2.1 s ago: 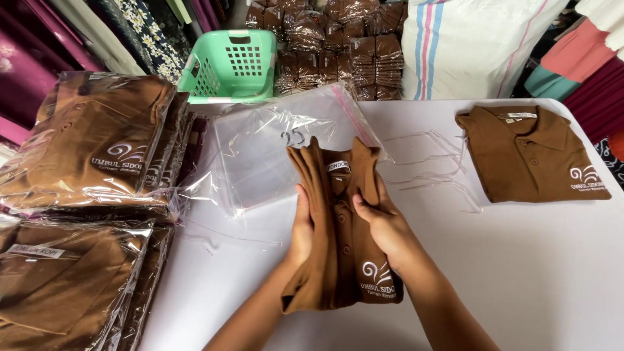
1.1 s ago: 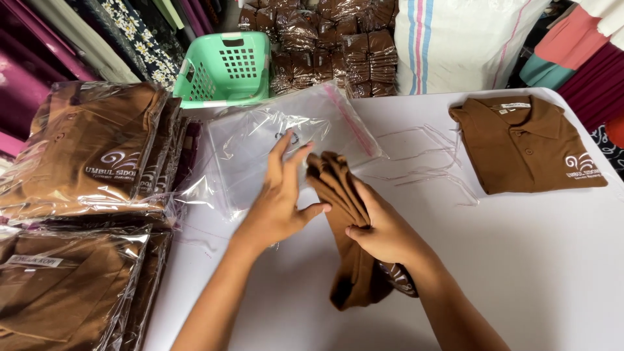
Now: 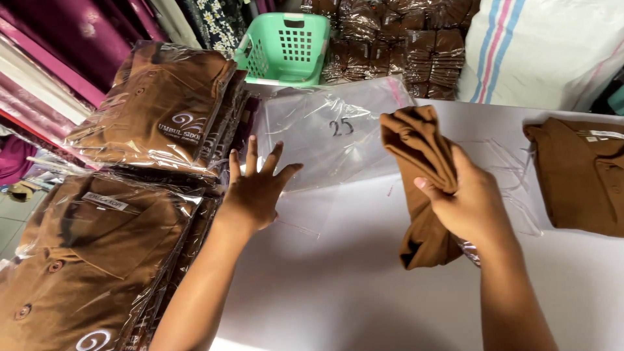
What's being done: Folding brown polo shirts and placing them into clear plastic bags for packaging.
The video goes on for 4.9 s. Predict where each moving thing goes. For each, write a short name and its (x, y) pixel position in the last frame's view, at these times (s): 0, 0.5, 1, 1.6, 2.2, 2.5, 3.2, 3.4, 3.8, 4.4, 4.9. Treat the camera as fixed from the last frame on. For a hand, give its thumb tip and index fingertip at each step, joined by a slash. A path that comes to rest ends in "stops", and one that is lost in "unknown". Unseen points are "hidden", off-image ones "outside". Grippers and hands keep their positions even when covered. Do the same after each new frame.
brown polo shirt: (429, 185) (442, 183) (470, 178) (471, 180) (463, 220) (417, 245) (393, 234) (388, 235) (384, 213) (362, 203) (361, 200)
clear plastic bag: (322, 141) (334, 159) (344, 157) (341, 156) (343, 139) (350, 141) (349, 140) (356, 146) (365, 146) (361, 138) (351, 134)
left hand: (271, 206)/(296, 163) (300, 139)/(306, 141) (307, 167)/(289, 158) (298, 170)/(302, 167) (335, 175)/(324, 172) (344, 177)/(333, 173) (350, 196)/(357, 179) (355, 201)/(366, 184) (351, 206)/(373, 196) (340, 188)/(327, 165) (330, 185)/(326, 164)
right hand: (418, 185)/(433, 148) (435, 176)/(450, 145) (459, 171)/(474, 147) (462, 172)/(475, 147) (459, 223)/(457, 186) (429, 246)/(405, 217) (380, 211)/(389, 197) (372, 209)/(378, 194) (368, 197)/(380, 197) (341, 207)/(362, 190) (363, 220)/(379, 176)

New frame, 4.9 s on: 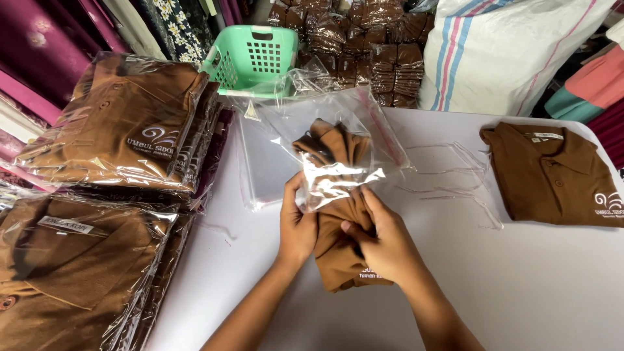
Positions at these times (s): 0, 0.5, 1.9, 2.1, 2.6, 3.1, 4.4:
brown polo shirt: (341, 205) (350, 197) (384, 216) (385, 217) (374, 220) (380, 216) (373, 225)
clear plastic bag: (327, 141) (342, 151) (389, 208) (389, 214) (382, 224) (389, 231) (381, 235)
left hand: (310, 192)/(305, 172) (308, 187)/(308, 172) (351, 277)/(374, 278) (349, 284)/(373, 264) (343, 299)/(382, 282) (337, 301)/(344, 264) (336, 168)/(334, 165)
right hand: (344, 224)/(357, 180) (356, 209)/(364, 169) (410, 237)/(398, 200) (385, 234)/(396, 194) (378, 250)/(387, 204) (384, 230)/(395, 191) (383, 243)/(378, 200)

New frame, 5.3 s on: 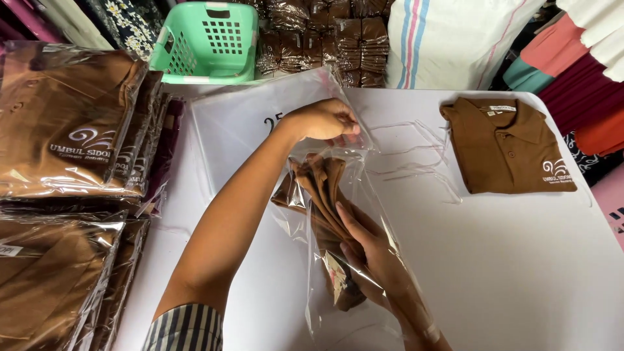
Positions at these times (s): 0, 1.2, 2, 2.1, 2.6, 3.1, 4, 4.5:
brown polo shirt: (330, 226) (350, 200) (362, 205) (363, 205) (362, 205) (358, 208) (346, 215) (345, 218)
clear plastic bag: (341, 234) (362, 212) (372, 219) (372, 219) (370, 216) (364, 218) (349, 227) (345, 227)
left hand: (360, 133)/(356, 134) (317, 224)/(325, 202) (330, 294)/(318, 253) (329, 287)/(320, 260) (324, 285)/(326, 280) (325, 281)/(315, 268) (296, 297)/(299, 289) (283, 303)/(293, 290)
right hand: (345, 241)/(336, 203) (362, 222)/(375, 179) (371, 222)/(378, 178) (368, 218)/(380, 177) (371, 212)/(375, 182) (377, 230)/(362, 191) (317, 263)/(330, 215) (318, 265)/(323, 223)

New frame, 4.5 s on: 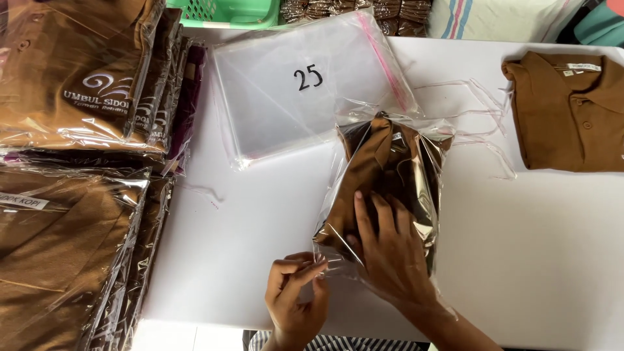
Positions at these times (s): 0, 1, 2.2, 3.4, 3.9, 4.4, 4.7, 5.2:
left hand: (311, 273)/(324, 263) (311, 285)/(320, 289) (331, 120)/(318, 121) (329, 125)/(316, 124) (325, 125)/(313, 125) (327, 124)/(314, 123) (338, 136)/(313, 118) (334, 135)/(312, 118)
right hand: (350, 238)/(359, 194) (353, 241)/(328, 219) (332, 197)/(327, 165) (343, 158)/(389, 128) (357, 183)/(403, 147) (354, 185)/(391, 143) (361, 172)/(402, 136) (359, 167)/(393, 136)

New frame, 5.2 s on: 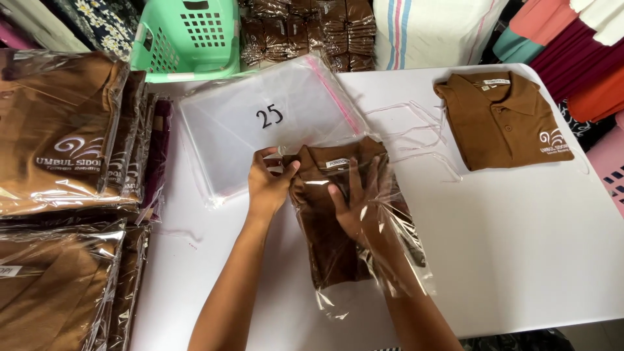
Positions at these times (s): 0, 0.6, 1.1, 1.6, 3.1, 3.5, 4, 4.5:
brown polo shirt: (351, 210) (348, 216) (340, 224) (344, 226) stops
clear plastic bag: (354, 222) (351, 228) (340, 234) (344, 237) stops
left hand: (298, 164)/(277, 151) (291, 160)/(272, 150) (290, 159)/(272, 152) (302, 162)/(281, 158) (281, 147)/(279, 147) (285, 203)/(279, 201) (290, 227)/(282, 219) (291, 232)/(278, 237)
right hand: (326, 190)/(350, 158) (325, 230)/(349, 191) (321, 294)/(335, 241) (392, 190)/(400, 181) (396, 136)/(393, 142) (399, 217)/(397, 215) (395, 231)/(400, 234) (400, 237)/(401, 234)

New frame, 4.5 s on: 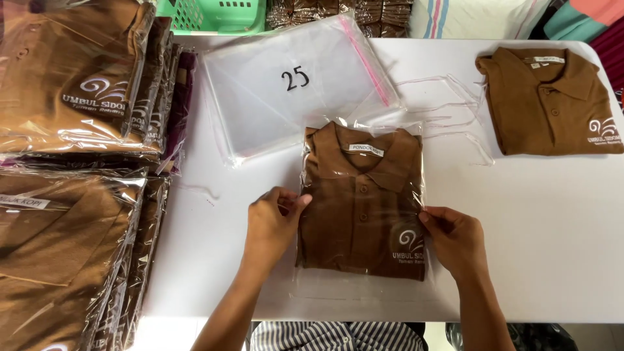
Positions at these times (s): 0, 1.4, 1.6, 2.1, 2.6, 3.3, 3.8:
brown polo shirt: (363, 202) (361, 237) (359, 221) (359, 227) (359, 223) (358, 226) (359, 241)
clear plastic bag: (362, 210) (360, 242) (359, 229) (358, 235) (359, 229) (359, 233) (359, 245)
left hand: (308, 197)/(294, 201) (292, 241)/(288, 230) (298, 234)/(299, 225) (327, 178)/(306, 169) (304, 154)/(306, 150) (301, 226)/(297, 227) (301, 236)/(296, 227)
right hand: (419, 215)/(420, 213) (427, 272)/(420, 250) (433, 253)/(423, 231) (418, 181)/(422, 177) (426, 159)/(416, 163) (417, 248)/(420, 249) (424, 257)/(422, 249)

